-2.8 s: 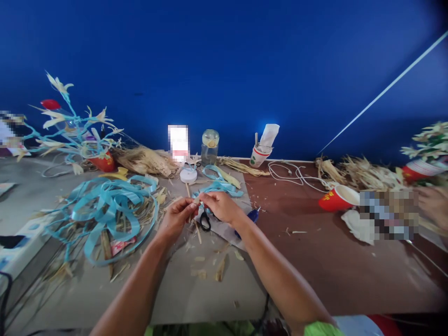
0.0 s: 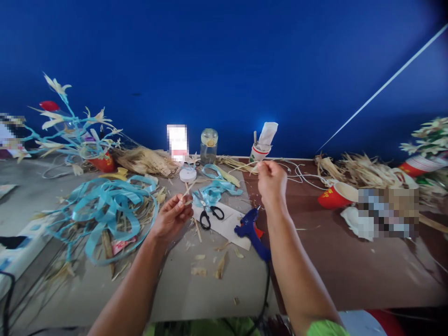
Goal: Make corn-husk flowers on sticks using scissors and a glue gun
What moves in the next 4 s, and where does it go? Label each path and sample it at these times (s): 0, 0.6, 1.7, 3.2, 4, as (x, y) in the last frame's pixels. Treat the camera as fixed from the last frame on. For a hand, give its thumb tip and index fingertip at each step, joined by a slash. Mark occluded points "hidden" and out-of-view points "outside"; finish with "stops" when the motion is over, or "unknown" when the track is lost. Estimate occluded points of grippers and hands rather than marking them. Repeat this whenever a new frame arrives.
narrow corn-husk strip: (188, 191) (197, 193) (197, 194) (192, 200) (204, 191)
left hand: (187, 203)/(183, 205) (194, 204)/(194, 204) (198, 208)/(199, 204) (193, 202)/(193, 206) (204, 209)/(205, 210)
right hand: (261, 163)/(256, 166) (224, 180)/(225, 185) (194, 204)/(191, 203) (193, 203)/(193, 199) (199, 196)/(205, 201)

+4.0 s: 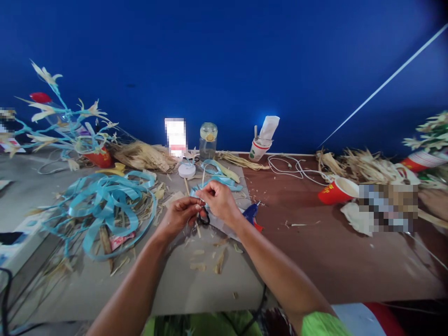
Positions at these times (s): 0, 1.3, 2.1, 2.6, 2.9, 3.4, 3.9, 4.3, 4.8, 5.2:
narrow corn-husk strip: (202, 187) (200, 191) (197, 189) (194, 192) (197, 189) (197, 202) (195, 207) (193, 203) (196, 206) (198, 206)
left hand: (203, 205)/(204, 206) (202, 204)/(193, 206) (199, 206)/(197, 205) (196, 209)/(194, 211) (204, 208)/(200, 208) (198, 206)/(195, 200) (197, 205)/(199, 207) (194, 203)/(194, 203) stops
right hand: (197, 192)/(204, 197) (195, 191)/(204, 200) (192, 194)/(197, 202) (189, 196)/(196, 204) (192, 194)/(198, 201) (192, 193)/(201, 200) (192, 192)/(200, 202) (193, 196)/(197, 197) (198, 195)/(198, 202) (196, 191)/(203, 201)

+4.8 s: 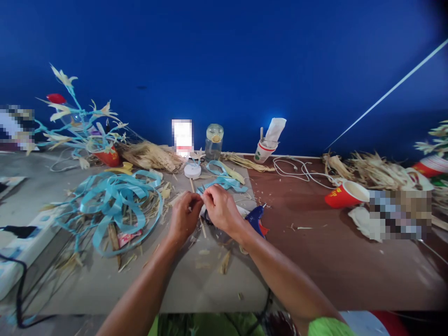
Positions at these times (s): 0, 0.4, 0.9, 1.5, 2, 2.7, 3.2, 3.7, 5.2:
right hand: (205, 195)/(205, 201) (203, 191)/(210, 200) (206, 195)/(205, 200) (208, 188)/(212, 196) (207, 193)/(207, 199) (210, 197)/(206, 202) (206, 199)/(203, 206) (205, 196)/(202, 200) (208, 194)/(210, 202)

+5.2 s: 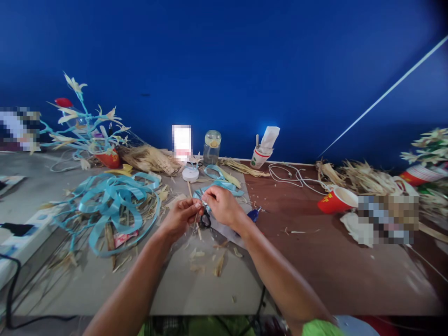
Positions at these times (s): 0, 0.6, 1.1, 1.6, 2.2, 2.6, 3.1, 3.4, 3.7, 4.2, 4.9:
narrow corn-husk strip: (201, 203) (202, 204) (195, 199) (192, 198) (193, 199) (195, 201) (199, 198) stops
left hand: (204, 205)/(202, 210) (203, 208)/(202, 208) (194, 198)/(192, 198) (191, 196)/(189, 196) (195, 200)/(193, 192) (198, 202)/(196, 195) (200, 203)/(199, 199) (204, 205)/(202, 204) stops
right hand: (204, 196)/(206, 204) (205, 198)/(205, 205) (198, 197)/(200, 203) (194, 203)/(198, 209) (197, 200)/(193, 201) (197, 200)/(196, 204) (200, 196)/(202, 202) (204, 195)/(207, 202) (203, 194)/(210, 203) (203, 197)/(199, 198) (202, 196)/(206, 203)

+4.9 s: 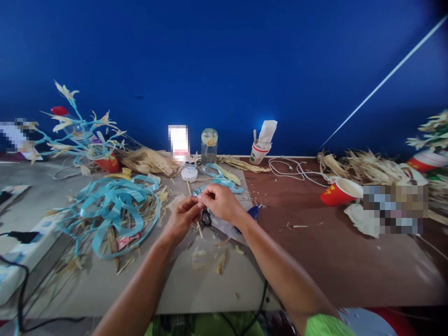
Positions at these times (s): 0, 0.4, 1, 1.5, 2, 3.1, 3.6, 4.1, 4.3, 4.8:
left hand: (203, 204)/(203, 205) (194, 199)/(192, 199) (195, 201)/(192, 202) (193, 200)/(190, 203) (199, 200)/(197, 203) (201, 203)/(200, 205) (194, 198)/(193, 202) (178, 195)/(178, 203) (182, 199)/(180, 209) (185, 200)/(185, 205)
right hand: (200, 196)/(204, 203) (196, 202)/(194, 202) (197, 204)/(194, 207) (202, 197)/(204, 200) (210, 183)/(208, 184) (197, 198)/(195, 201) (205, 187)/(205, 192) (209, 184)/(209, 190) (209, 185)/(208, 191) (207, 188)/(206, 193)

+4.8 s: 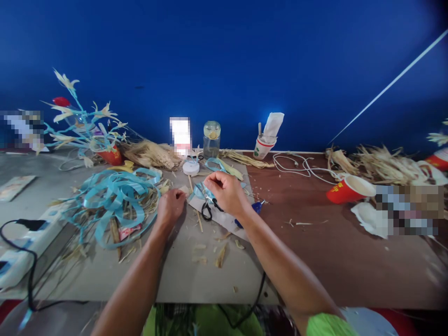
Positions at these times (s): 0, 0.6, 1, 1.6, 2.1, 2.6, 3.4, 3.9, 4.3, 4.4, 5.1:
narrow corn-husk strip: hidden hidden (191, 195) (201, 178) (198, 182) (198, 182) (193, 182) (171, 173) (143, 171) (142, 171) (139, 172)
left hand: (186, 194)/(185, 199) (188, 193)/(187, 197) (192, 194)/(191, 198) (186, 189)/(186, 185) (195, 191)/(198, 197) (200, 194)/(199, 198) (195, 192)/(194, 196) (176, 183)/(175, 186) (153, 179)/(153, 183) stops
right hand: (206, 181)/(205, 187) (195, 197)/(195, 200) (193, 201)/(192, 206) (202, 185)/(200, 190) (200, 185)/(198, 191) (200, 185)/(198, 190) (205, 177)/(202, 180) (205, 184)/(204, 180) (190, 200)/(190, 195) (190, 199)/(190, 195) (177, 196)/(177, 196)

